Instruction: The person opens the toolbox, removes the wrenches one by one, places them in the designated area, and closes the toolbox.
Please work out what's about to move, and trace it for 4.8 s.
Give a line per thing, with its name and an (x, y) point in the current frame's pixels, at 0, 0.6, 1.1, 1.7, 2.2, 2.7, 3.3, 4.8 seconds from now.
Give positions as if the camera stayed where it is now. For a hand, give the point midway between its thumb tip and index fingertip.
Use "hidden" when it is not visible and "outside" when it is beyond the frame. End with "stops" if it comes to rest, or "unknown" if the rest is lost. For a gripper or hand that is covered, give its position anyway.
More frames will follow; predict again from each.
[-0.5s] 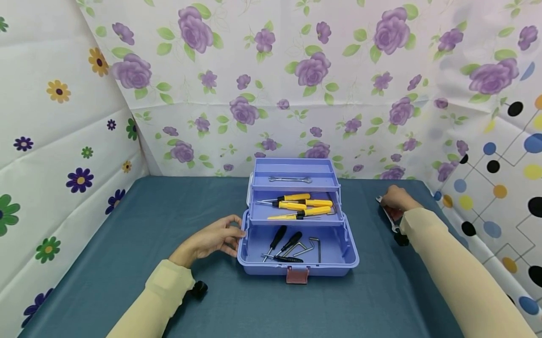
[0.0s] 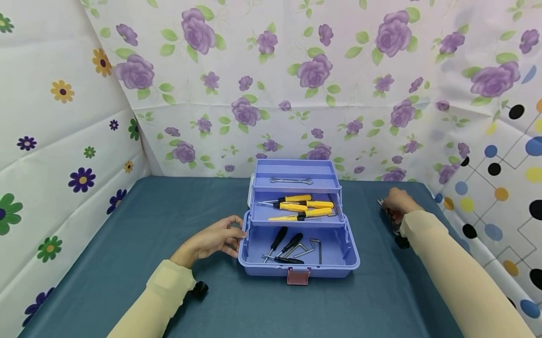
right hand: (379, 206) (380, 205) (376, 187) (366, 174) (360, 171) (357, 167) (350, 159) (326, 157)

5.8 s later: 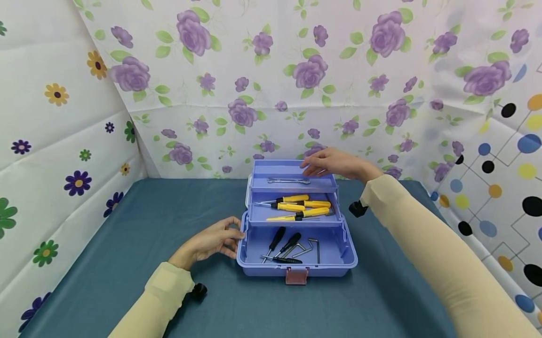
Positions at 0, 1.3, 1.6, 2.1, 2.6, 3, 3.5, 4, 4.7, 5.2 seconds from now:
small silver open-end wrench: (289, 180) (289, 180) (289, 180) (289, 186) (295, 185) (295, 186) (296, 186) stops
right hand: (300, 164) (280, 170) (277, 173) (276, 177) (273, 179) (274, 179) (277, 182) (280, 184) (280, 183) (283, 180)

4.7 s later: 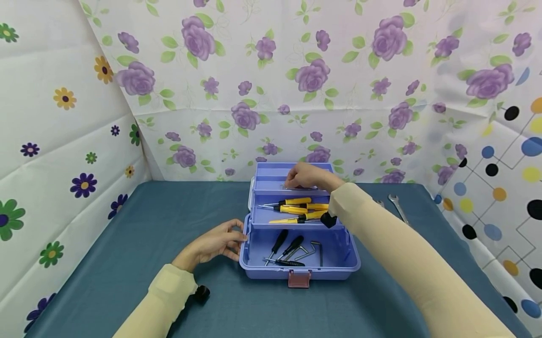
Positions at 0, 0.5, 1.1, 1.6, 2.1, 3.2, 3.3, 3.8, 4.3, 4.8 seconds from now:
small silver open-end wrench: (301, 188) (302, 186) (303, 181) (311, 171) (325, 165) (349, 167) (351, 170) (365, 182) (370, 197) (371, 207)
right hand: (283, 185) (285, 182) (287, 176) (300, 161) (316, 153) (340, 156) (341, 158) (354, 170) (359, 185) (361, 197)

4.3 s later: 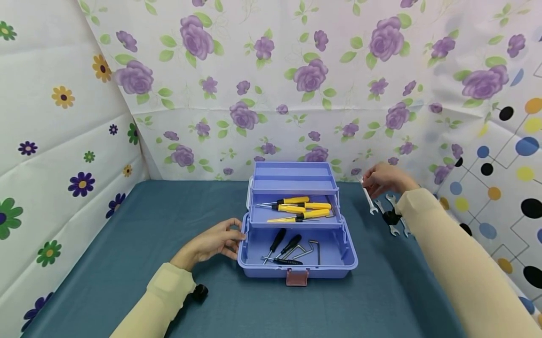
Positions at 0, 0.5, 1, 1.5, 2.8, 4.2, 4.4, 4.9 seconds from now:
small silver open-end wrench: (368, 196) (368, 207) (371, 214) (372, 218) stops
right hand: (356, 185) (359, 197) (361, 204) (363, 208) (364, 209) (367, 190) (367, 188) (364, 183)

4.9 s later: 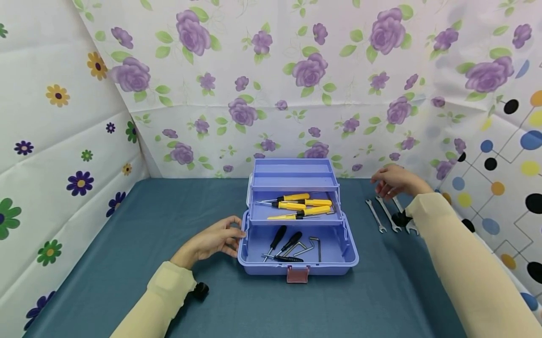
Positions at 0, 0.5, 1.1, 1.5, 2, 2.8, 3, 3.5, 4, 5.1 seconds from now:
left hand: (243, 230) (244, 230) (244, 229) (243, 230) (243, 229) (243, 229) (243, 229) (238, 204) (243, 185) (248, 179)
right hand: (365, 180) (358, 179) (343, 181) (336, 180) (329, 181) stops

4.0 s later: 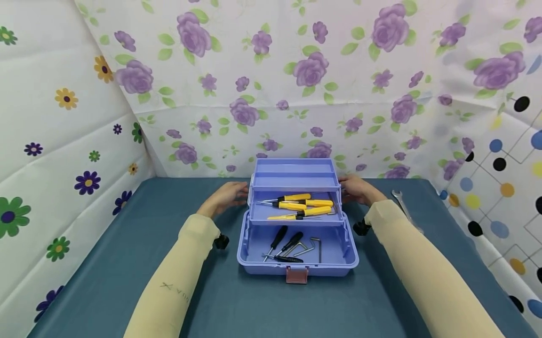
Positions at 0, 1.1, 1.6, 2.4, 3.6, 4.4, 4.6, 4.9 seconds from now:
left hand: (245, 184) (250, 179) (249, 171) (246, 160) (245, 156) (241, 165) (239, 170) (238, 177)
right hand: (329, 182) (330, 182) (331, 174) (334, 160) (337, 155) (346, 164) (347, 168) (350, 176)

